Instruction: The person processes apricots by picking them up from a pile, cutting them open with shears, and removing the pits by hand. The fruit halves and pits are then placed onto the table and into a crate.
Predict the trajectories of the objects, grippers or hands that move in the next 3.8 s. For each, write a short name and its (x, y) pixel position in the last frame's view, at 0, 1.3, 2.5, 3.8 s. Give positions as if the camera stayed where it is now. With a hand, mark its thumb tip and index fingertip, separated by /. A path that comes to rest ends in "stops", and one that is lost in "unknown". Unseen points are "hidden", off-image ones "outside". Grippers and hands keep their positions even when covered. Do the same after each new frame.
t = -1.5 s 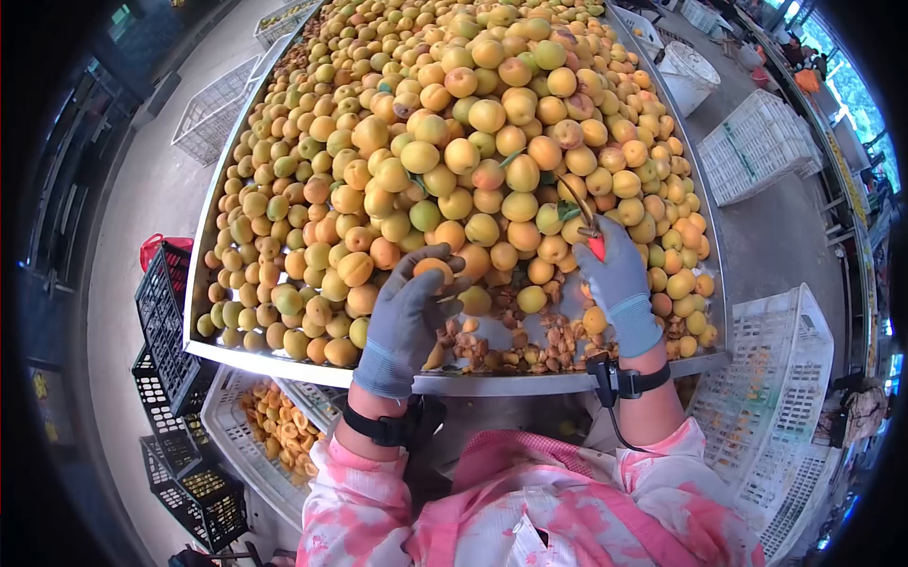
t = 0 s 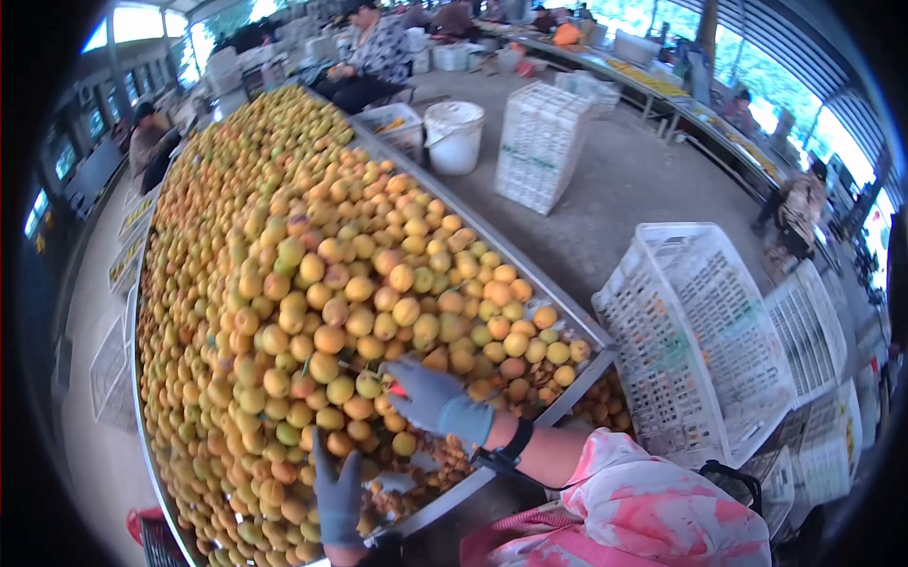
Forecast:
red-handled curved pitting knife: (383, 381) (405, 380) (401, 428) (316, 394)
left hand: (354, 457)/(321, 428) (373, 450)/(352, 423) (276, 485)/(274, 465) (248, 497)/(247, 478)
right hand: (392, 393)/(389, 364) (399, 398)/(407, 380) (401, 451)/(400, 417) (320, 415)/(319, 394)

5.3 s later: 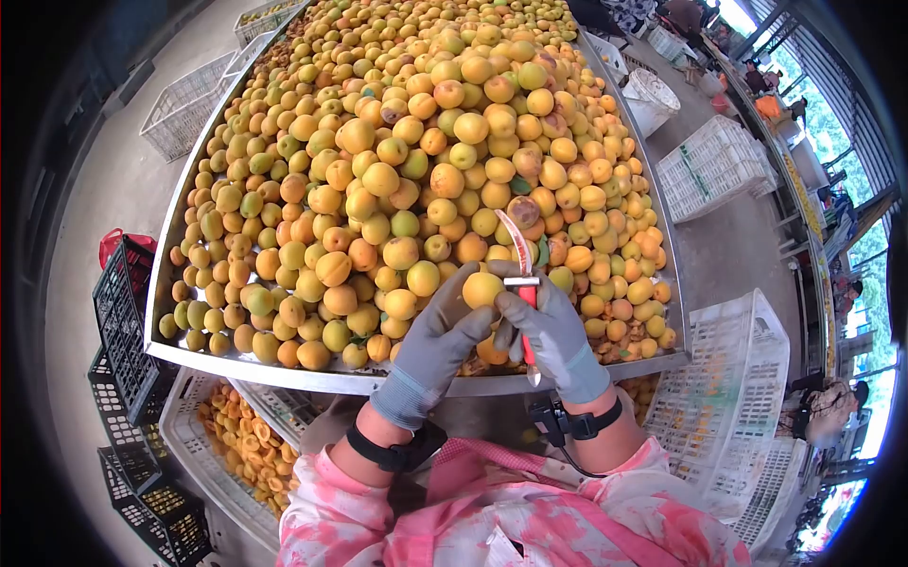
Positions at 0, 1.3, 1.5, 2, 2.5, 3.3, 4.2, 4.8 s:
red-handled curved pitting knife: (526, 281) (513, 307) (513, 310) (517, 320) (516, 325) (507, 298) (502, 324) (512, 350)
yellow apricot: (482, 291) (488, 301) (490, 305) (492, 313) (489, 313) (489, 301) (484, 316) (487, 334)
left hand: (485, 308)/(476, 268) (494, 316)/(495, 281) (495, 318)/(500, 289) (507, 329)/(504, 290) (507, 326)/(491, 279) (499, 306)/(483, 283) (516, 326)/(488, 284) (510, 341)/(494, 302)
right hand: (504, 291)/(495, 272) (505, 333)/(517, 271) (507, 340)/(519, 273) (514, 342)/(512, 283) (511, 350)/(514, 287) (510, 332)/(513, 285) (496, 349)/(506, 284) (505, 370)/(504, 309)

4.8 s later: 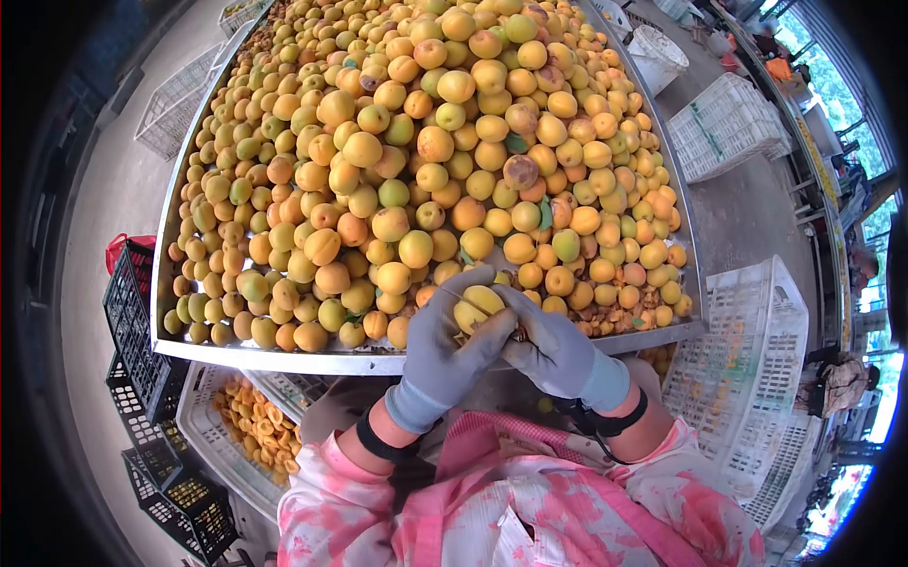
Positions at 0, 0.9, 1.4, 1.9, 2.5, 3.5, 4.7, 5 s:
red-handled curved pitting knife: (508, 326) (504, 302) (506, 303) (500, 299) (504, 302) (490, 301) (479, 294) (486, 318)
yellow apricot: (480, 309) (482, 289) (480, 287) (473, 283) (478, 288) (464, 290) (458, 289) (457, 301)
left hand: (504, 317)/(486, 273) (494, 313)/(474, 255) (491, 306)/(473, 253) (483, 305)/(481, 269) (498, 313)/(468, 257) (479, 302)/(461, 259) (485, 302)/(462, 260) (489, 306)/(473, 279)
right hand: (500, 348)/(499, 280) (494, 330)/(503, 256) (496, 328)/(503, 256) (492, 324)/(500, 254) (494, 325)/(500, 254) (482, 323)/(487, 253) (475, 324)/(479, 253) (473, 335)/(461, 257)

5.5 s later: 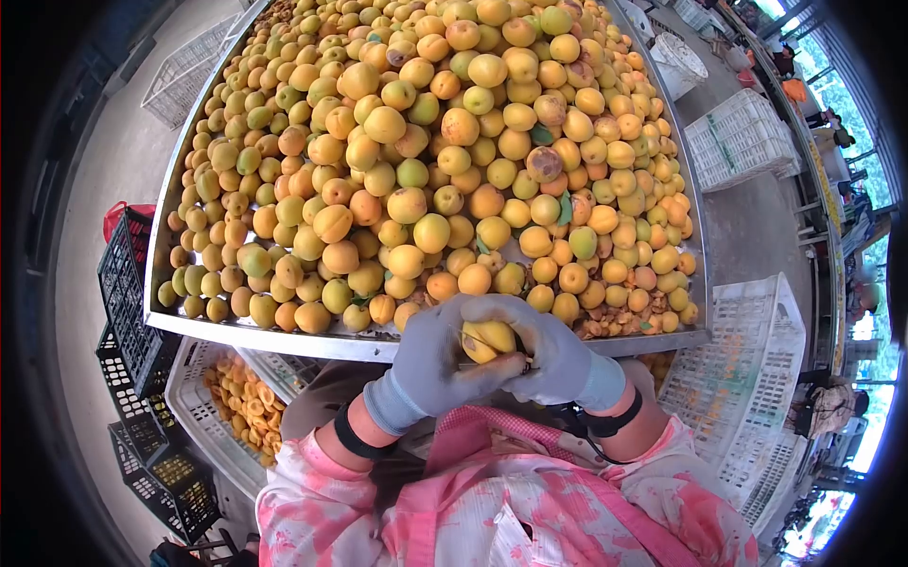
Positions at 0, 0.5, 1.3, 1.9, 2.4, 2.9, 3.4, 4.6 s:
red-handled curved pitting knife: (504, 354) (520, 365) (505, 350) (570, 289) (671, 283) (515, 266) (659, 249) (604, 263)
yellow apricot: (487, 340) (498, 350) (493, 337) (475, 304) (508, 305) (508, 307) stops
left hand: (511, 361)/(508, 311) (512, 375)/(519, 327) (504, 360)/(509, 320) (493, 320)/(494, 281) (521, 320)/(521, 287) (520, 331)/(519, 286) (545, 326)/(537, 294) (538, 329)/(524, 299)
right hand: (496, 380)/(467, 306) (504, 382)/(480, 320) (486, 366)/(470, 293) (532, 303)/(540, 241) (668, 249)/(681, 189) (466, 302)/(465, 231) (654, 233)/(618, 200) (557, 257)/(544, 252)

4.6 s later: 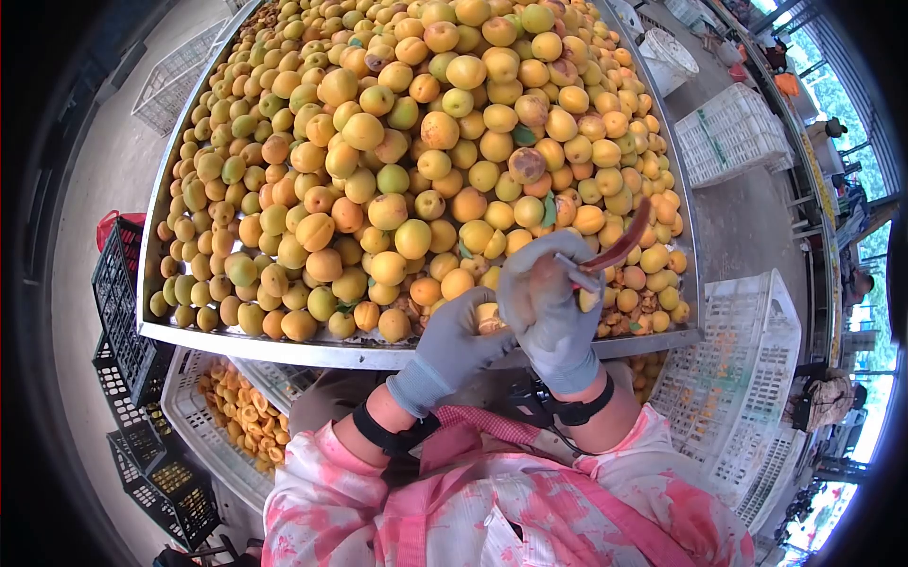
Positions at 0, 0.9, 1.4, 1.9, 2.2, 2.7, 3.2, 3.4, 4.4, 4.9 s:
red-handled curved pitting knife: (582, 269) (554, 266) (572, 235) (598, 235) (520, 257) (521, 264) (573, 247) (529, 281) (549, 269) (558, 286)
yellow apricot: (490, 319) (507, 332) (518, 340) (495, 283) (484, 269) (484, 277) (454, 255) (452, 271) hidden hidden
orange apricot: (493, 315) (493, 315) (493, 315) (493, 315) (493, 315) (493, 315) (493, 315) (493, 315) (503, 278) (488, 268)
left hand: (520, 335)/(506, 304) (529, 359)/(532, 320) (539, 371)/(540, 338) (497, 290)/(503, 255) (500, 291)/(492, 237) (492, 288)/(492, 258) (453, 248)/(461, 230) (450, 258)/(454, 235) (455, 261)/(453, 229) (471, 277)/(493, 243)
right hand: (532, 264)/(519, 259) (521, 260)/(507, 267) (589, 204)/(561, 211) (605, 204)/(566, 203) (496, 261)/(496, 248) (503, 276)/(493, 264) (557, 244)/(534, 238) (513, 302)/(526, 272) (511, 288)/(519, 250) (552, 301)/(541, 255)

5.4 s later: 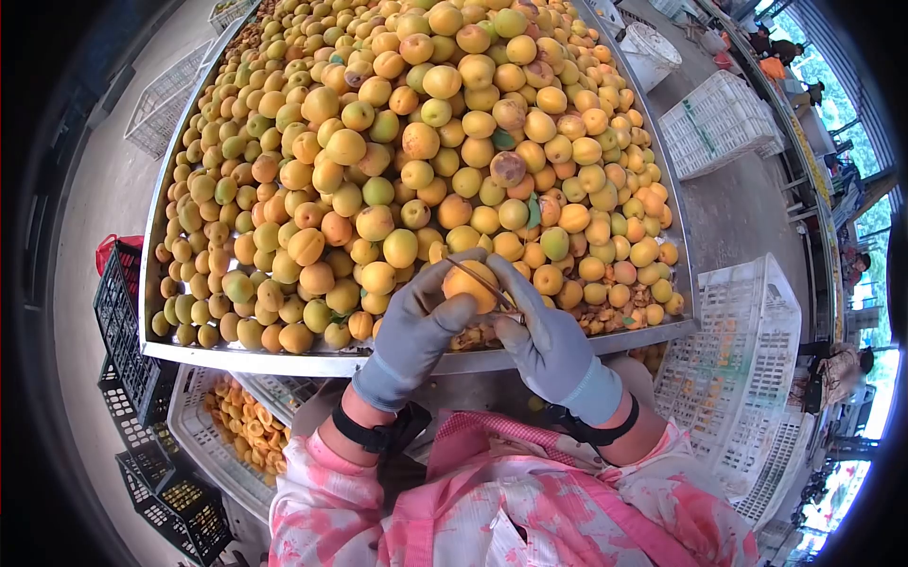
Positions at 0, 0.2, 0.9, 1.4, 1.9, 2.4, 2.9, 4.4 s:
red-handled curved pitting knife: (505, 301) (503, 302) (499, 299) (492, 296) (522, 287) (514, 307) (508, 277) (502, 297)
orange apricot: (471, 286) (470, 289) (472, 287) (460, 284) (485, 296) (479, 318) (475, 292) (469, 279)
left hand: (473, 303)/(482, 255) (481, 310)/(479, 255) (473, 302)/(487, 261) (468, 297)/(473, 252) (491, 321)/(486, 263) (485, 350)/(477, 286) (492, 322)/(471, 260) (465, 296)/(470, 252)
right hand: (495, 324)/(505, 256) (490, 324)/(497, 255) (486, 323)/(499, 251) (490, 316)/(506, 247) (521, 298)/(510, 246) (497, 324)/(500, 255) (508, 294)/(515, 233) (495, 323)/(510, 255)

